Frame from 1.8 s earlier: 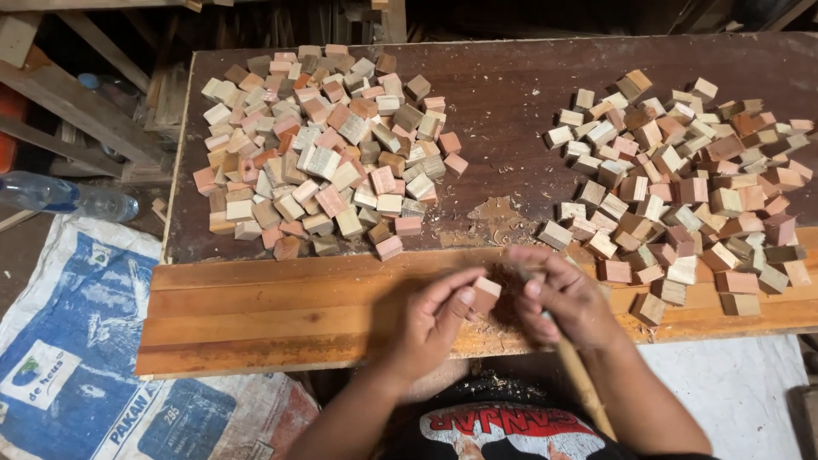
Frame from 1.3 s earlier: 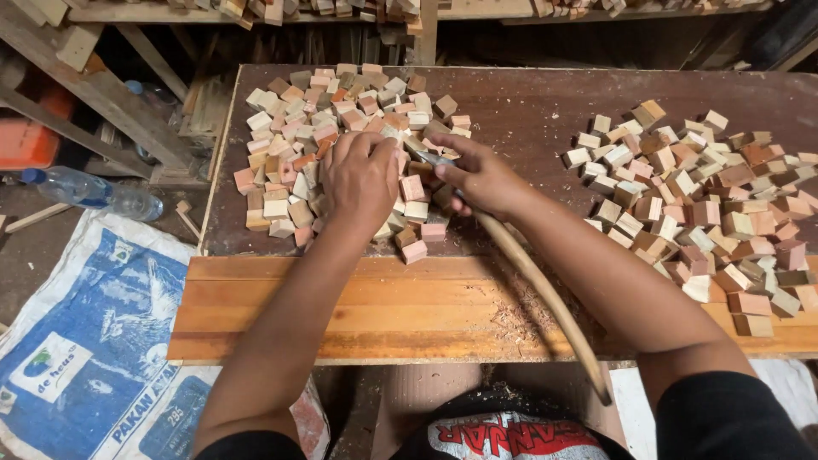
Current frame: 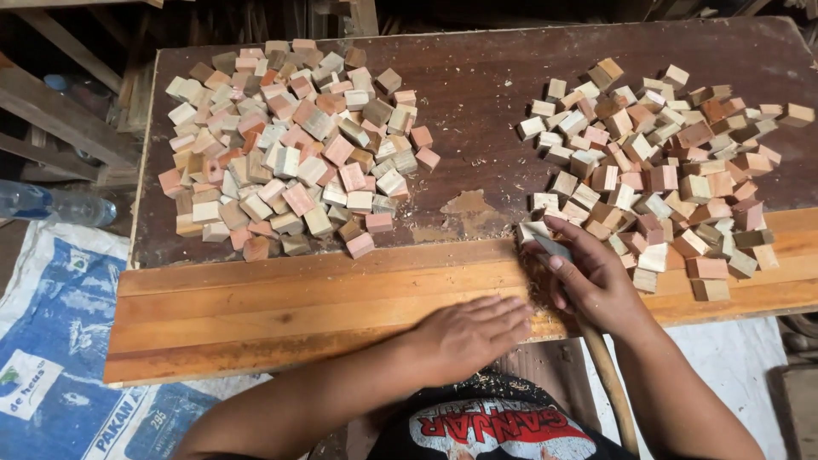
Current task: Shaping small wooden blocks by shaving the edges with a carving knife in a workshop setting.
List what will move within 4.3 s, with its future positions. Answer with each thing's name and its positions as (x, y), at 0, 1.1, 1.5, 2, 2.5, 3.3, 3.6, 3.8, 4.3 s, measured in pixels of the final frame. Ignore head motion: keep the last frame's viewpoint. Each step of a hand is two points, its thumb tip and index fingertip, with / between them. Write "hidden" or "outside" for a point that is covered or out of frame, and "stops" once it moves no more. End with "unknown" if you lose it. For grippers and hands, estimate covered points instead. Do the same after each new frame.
carving knife with long wooden handle: (597, 345) (589, 388) (575, 390) (528, 374) (544, 355) (551, 360) (547, 361) (546, 358) (544, 355)
pale beige wooden block: (533, 233) (535, 225) (482, 261) (463, 283) (472, 286) (483, 290) (483, 274) (482, 276) (476, 263)
left hand: (508, 349)/(532, 316) (526, 234)/(523, 228) (476, 269)/(474, 258) (462, 302)/(455, 278) (473, 301)/(466, 275) (478, 302)/(488, 278) (478, 291)/(485, 262) (478, 290)/(486, 262) (485, 286)/(474, 245)
right hand: (553, 264)/(547, 217) (556, 327)/(537, 285) (545, 337)/(516, 300) (479, 313)/(465, 267) (509, 289)/(489, 258) (513, 299)/(495, 270) (507, 303)/(489, 263) (510, 301)/(488, 272) (506, 291)/(491, 258)

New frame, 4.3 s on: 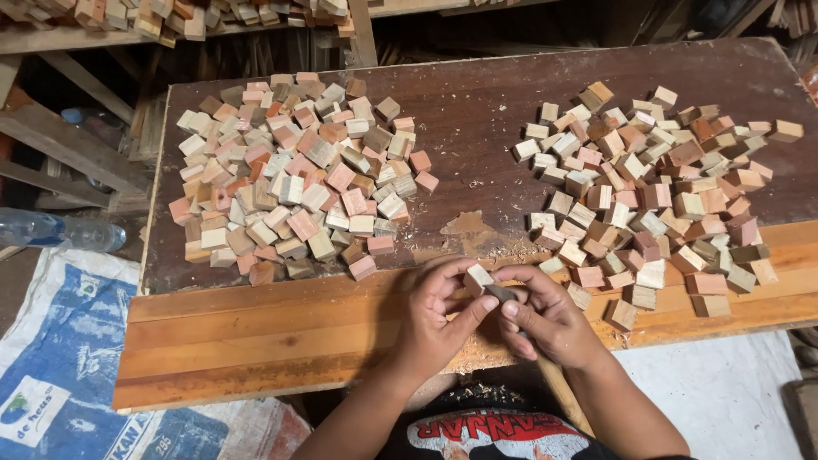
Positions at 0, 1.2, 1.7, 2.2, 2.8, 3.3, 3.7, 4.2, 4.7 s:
pale beige wooden block: (478, 279) (488, 290) (485, 289) (490, 302) (490, 295) (477, 286) (480, 297) (486, 297) (482, 303)
left hand: (488, 301)/(475, 261) (484, 312)/(481, 277) (474, 302)/(482, 275) (478, 311)/(488, 286) (489, 308)/(485, 282) (475, 304)/(473, 273) (486, 306)/(479, 277) (494, 307)/(488, 282) (482, 326)/(478, 292)
right hand: (508, 305)/(492, 273) (502, 323)/(488, 275) (517, 309)/(497, 268) (516, 312)/(499, 292) (518, 305)/(500, 283) (496, 319)/(484, 275) (502, 309)/(486, 282) (517, 300)/(500, 277) (509, 327)/(488, 300)

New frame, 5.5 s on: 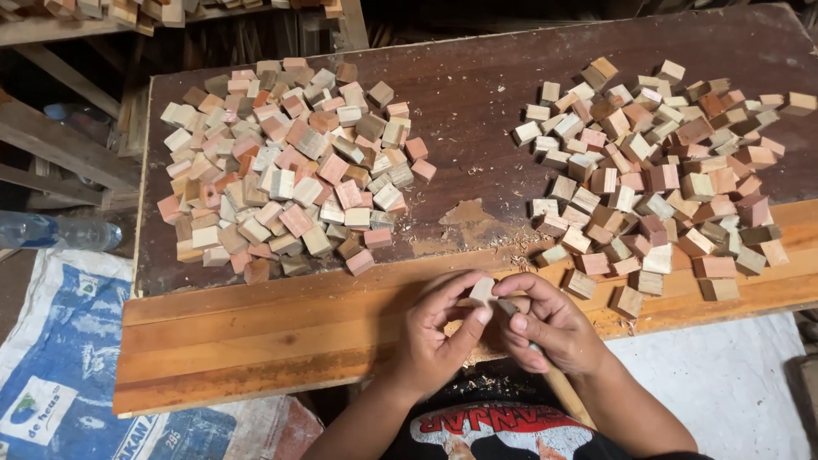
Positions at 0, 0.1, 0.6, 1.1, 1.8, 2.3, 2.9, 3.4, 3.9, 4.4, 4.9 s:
carving knife with long wooden handle: (552, 374) (552, 376) (553, 376) (551, 380) (552, 377) (560, 364) (470, 252) (630, 272) (662, 343) (547, 367) (558, 364)
pale beige wooden block: (482, 290) (480, 291) (488, 303) (491, 298) (485, 297) (488, 315) hidden hidden hidden hidden hidden
orange-brown wooden block: (551, 225) (551, 225) (551, 225) (551, 225) (551, 225) (551, 225) hidden hidden hidden (478, 277) (487, 298)
left hand: (484, 315)/(478, 273) (486, 317)/(478, 276) (490, 327)/(484, 298) (492, 324)/(485, 295) (472, 309)/(478, 281) (474, 322)/(481, 298) (355, 150)/(350, 150) (490, 199)/(488, 186) (538, 230)/(543, 231) (475, 301)/(468, 271) (489, 322)/(479, 295)
right hand: (516, 319)/(495, 292) (513, 322)/(493, 286) (515, 322)/(492, 289) (513, 325)/(490, 284) (514, 320)/(489, 282) (527, 297)/(506, 270) (394, 139)/(393, 119) (580, 116)/(567, 78) (650, 249)/(637, 209) (495, 310)/(480, 266) (515, 300)/(494, 273)

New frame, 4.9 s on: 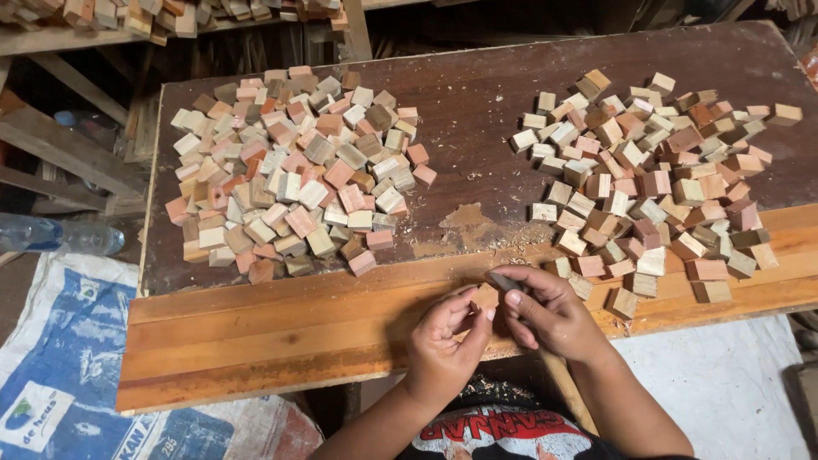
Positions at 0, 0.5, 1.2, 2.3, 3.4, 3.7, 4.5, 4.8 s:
carving knife with long wooden handle: (553, 363) (555, 380) (555, 371) (554, 375) (560, 368) (560, 369) (548, 374) (549, 374)
orange-brown wooden block: (484, 296) (491, 295) (488, 287) (494, 289) (495, 294) (501, 284) (483, 282) (484, 284)
left hand: (486, 322)/(476, 294) (484, 314)/(480, 286) (494, 314)/(481, 278) (491, 318)/(483, 284) (483, 302)/(493, 282) (485, 301)/(490, 279) (486, 306)/(479, 271) (482, 306)/(481, 272)
right hand: (511, 300)/(491, 273) (515, 324)/(492, 287) (518, 315)/(492, 265) (513, 322)/(494, 283) (526, 311)/(504, 286) (525, 312)/(505, 280) (501, 318)/(486, 269) (501, 319)/(485, 275)

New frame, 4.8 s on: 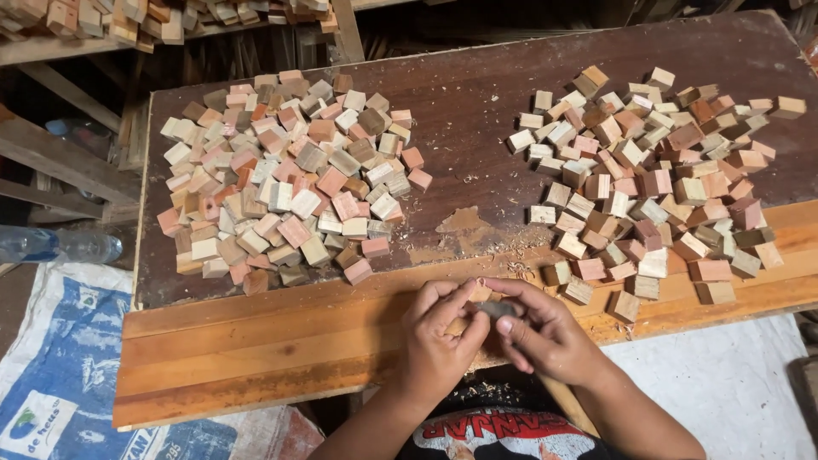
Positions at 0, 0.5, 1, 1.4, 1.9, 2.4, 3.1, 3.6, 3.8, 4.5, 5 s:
carving knife with long wooden handle: (548, 381) (551, 382) (552, 376) (559, 387) (556, 381) (560, 376) (555, 379) (555, 374) (570, 362) (499, 206) (579, 189)
orange-brown wooden block: (479, 293) (485, 306) (487, 304) (488, 305) (488, 301) (496, 314) (487, 294) (485, 299) (493, 316) hidden hidden
left hand: (480, 312)/(477, 278) (483, 327)/(475, 300) (481, 321)/(479, 295) (491, 329)/(481, 288) (487, 324)/(486, 291) (494, 330)/(494, 299) (471, 303)/(485, 278) (471, 302)/(488, 278) (478, 315)/(491, 295) (444, 215)/(442, 179) (531, 233)/(532, 216)
right hand: (499, 325)/(482, 281) (511, 327)/(484, 291) (519, 320)/(496, 292) (522, 332)/(497, 278) (516, 328)/(498, 290) (523, 323)/(501, 300) (512, 323)/(489, 288) (515, 319)/(494, 286) (536, 292)/(519, 257) (426, 107)/(425, 103) (490, 75)/(475, 64)

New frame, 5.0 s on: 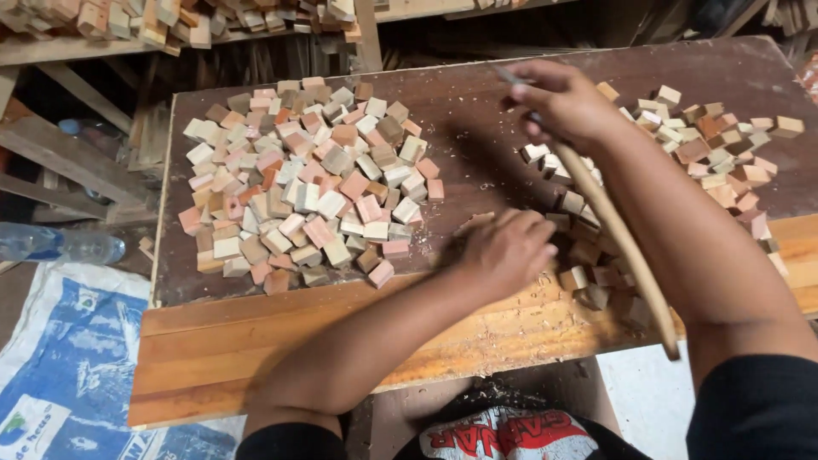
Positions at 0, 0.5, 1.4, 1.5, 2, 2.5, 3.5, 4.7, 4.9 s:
carving knife with long wooden handle: (598, 202) (652, 362) (569, 390) (569, 388) (578, 389) (577, 390) (581, 389) (579, 390) (573, 392)
light tan wooden block: (557, 222) (541, 245) (507, 295) (505, 292) (511, 304) (514, 307) (512, 308) (509, 314) (511, 316)
left hand: (548, 243)/(548, 227) (517, 262)/(546, 249) (502, 318)/(500, 290) (502, 317)/(497, 289) (505, 324)/(500, 290) (509, 328)/(505, 299) (513, 328)/(505, 285) (491, 325)/(496, 298) (497, 323)/(504, 301)
right hand: (517, 88)/(501, 77) (626, 278)/(600, 246) (518, 326)/(502, 285) (517, 324)/(502, 283) (537, 332)/(516, 290) (536, 333)/(516, 300) (545, 332)/(520, 293) (540, 332)/(517, 292) (534, 339)/(509, 309)

